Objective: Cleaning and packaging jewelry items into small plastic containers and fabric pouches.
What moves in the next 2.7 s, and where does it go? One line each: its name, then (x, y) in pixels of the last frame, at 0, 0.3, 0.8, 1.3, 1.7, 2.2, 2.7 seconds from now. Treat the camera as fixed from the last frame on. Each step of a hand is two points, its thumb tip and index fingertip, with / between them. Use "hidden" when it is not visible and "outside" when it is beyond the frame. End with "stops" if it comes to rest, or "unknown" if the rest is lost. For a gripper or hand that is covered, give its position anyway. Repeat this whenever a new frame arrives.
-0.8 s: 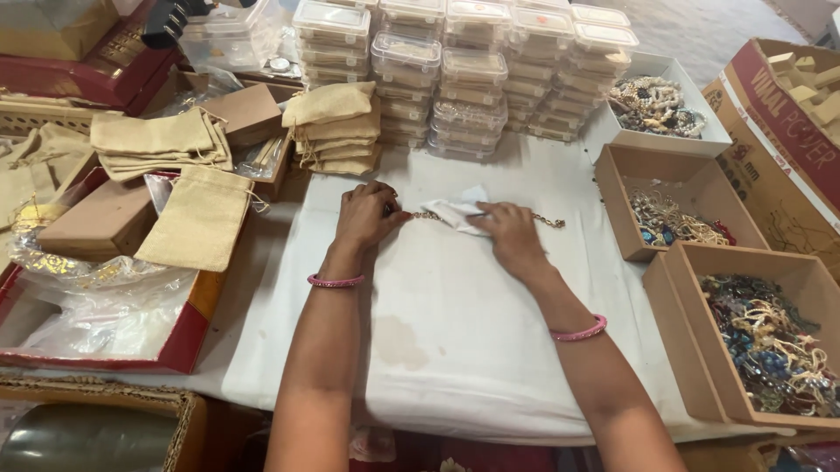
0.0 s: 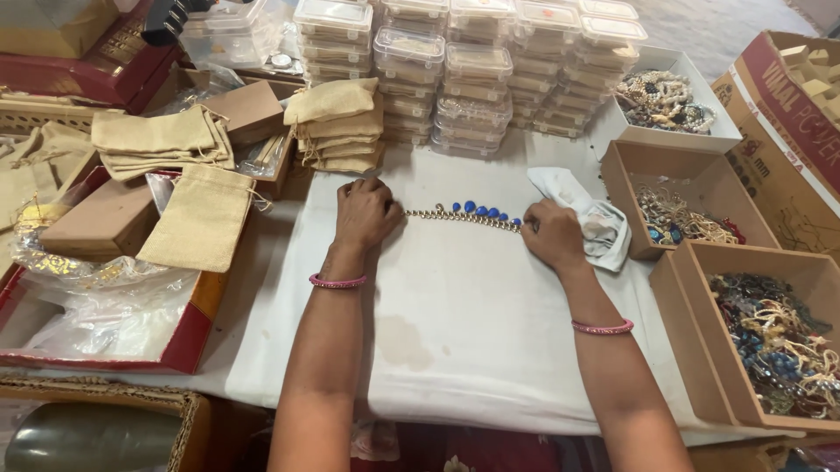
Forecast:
white cleaning cloth: (585, 216) (585, 216) (556, 197) (561, 206) (571, 202) (584, 202) (584, 202)
left hand: (399, 203)/(391, 200) (434, 210)/(424, 192) (431, 206)/(426, 191) (424, 209)/(408, 182) (415, 206)/(392, 185) (384, 202)/(373, 199) (394, 231)/(384, 220)
right hand: (524, 225)/(524, 222) (517, 221)/(519, 205) (538, 209)/(531, 186) (580, 221)/(576, 214) (564, 201)/(578, 179) (566, 224)/(572, 218) (548, 261)/(544, 248)

